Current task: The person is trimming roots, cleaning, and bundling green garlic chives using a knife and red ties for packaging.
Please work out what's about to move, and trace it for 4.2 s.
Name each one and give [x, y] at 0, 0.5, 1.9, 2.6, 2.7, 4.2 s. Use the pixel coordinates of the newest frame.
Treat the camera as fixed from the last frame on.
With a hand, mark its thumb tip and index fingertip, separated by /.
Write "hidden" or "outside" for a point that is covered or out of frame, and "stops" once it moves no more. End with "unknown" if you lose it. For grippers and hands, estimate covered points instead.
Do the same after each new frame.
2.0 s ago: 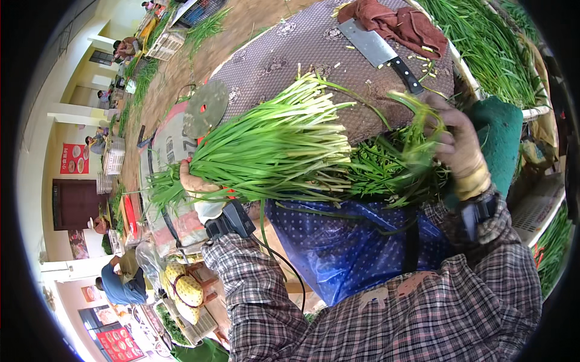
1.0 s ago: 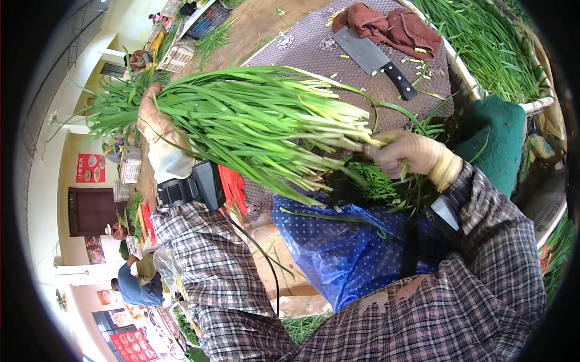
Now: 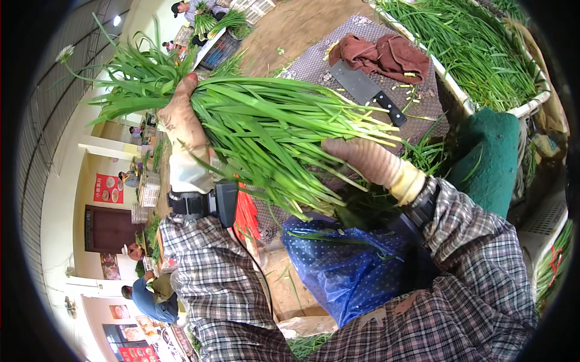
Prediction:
bunch of green garlic chives: [249, 127] [239, 134] [242, 129] [224, 148] stops
left hand: [192, 76]/[192, 74] [181, 99]/[177, 92] [165, 102]/[173, 97] [123, 145]/[135, 134] [121, 147]/[133, 135] [152, 147]/[147, 132]
right hand: [325, 145]/[311, 134] [367, 206]/[360, 168] [331, 184]/[332, 169] [346, 176]/[326, 146] [327, 169]/[307, 142] [304, 205]/[317, 188]

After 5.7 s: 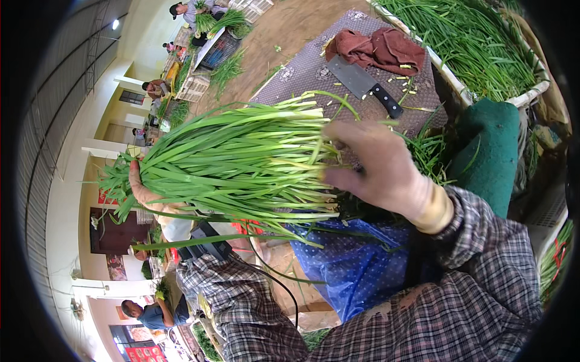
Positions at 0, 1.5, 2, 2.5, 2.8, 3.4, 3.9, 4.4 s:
bunch of green garlic chives: [227, 167] [231, 174] [231, 184] [239, 186] [232, 182] [220, 190] [223, 200] [230, 206]
left hand: [131, 165]/[142, 155] [132, 184]/[136, 166] [114, 182]/[119, 173] [127, 178]/[132, 168] [117, 189]/[124, 185] [113, 204]/[127, 202] [105, 237]/[110, 223] [111, 245]/[114, 234]
right hand: [327, 177]/[333, 144] [383, 184]/[381, 172] [310, 182]/[290, 158] [355, 200]/[345, 200] [429, 214]/[416, 193] [412, 211]/[414, 198] [391, 187]/[394, 174] [388, 170]/[392, 168]

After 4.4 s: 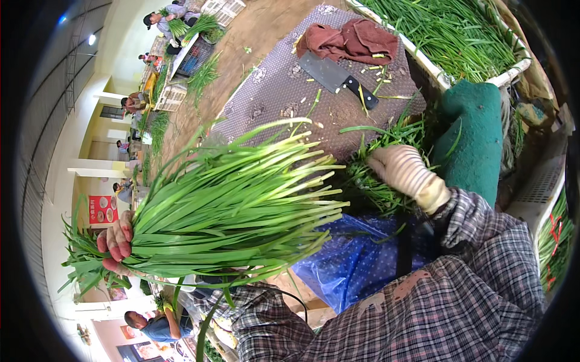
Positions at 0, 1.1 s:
bunch of green garlic chives: [213, 213] [210, 161]
left hand: [102, 262]/[104, 251] [103, 190]/[107, 183]
right hand: [369, 161]/[374, 158] [348, 99]/[353, 90]

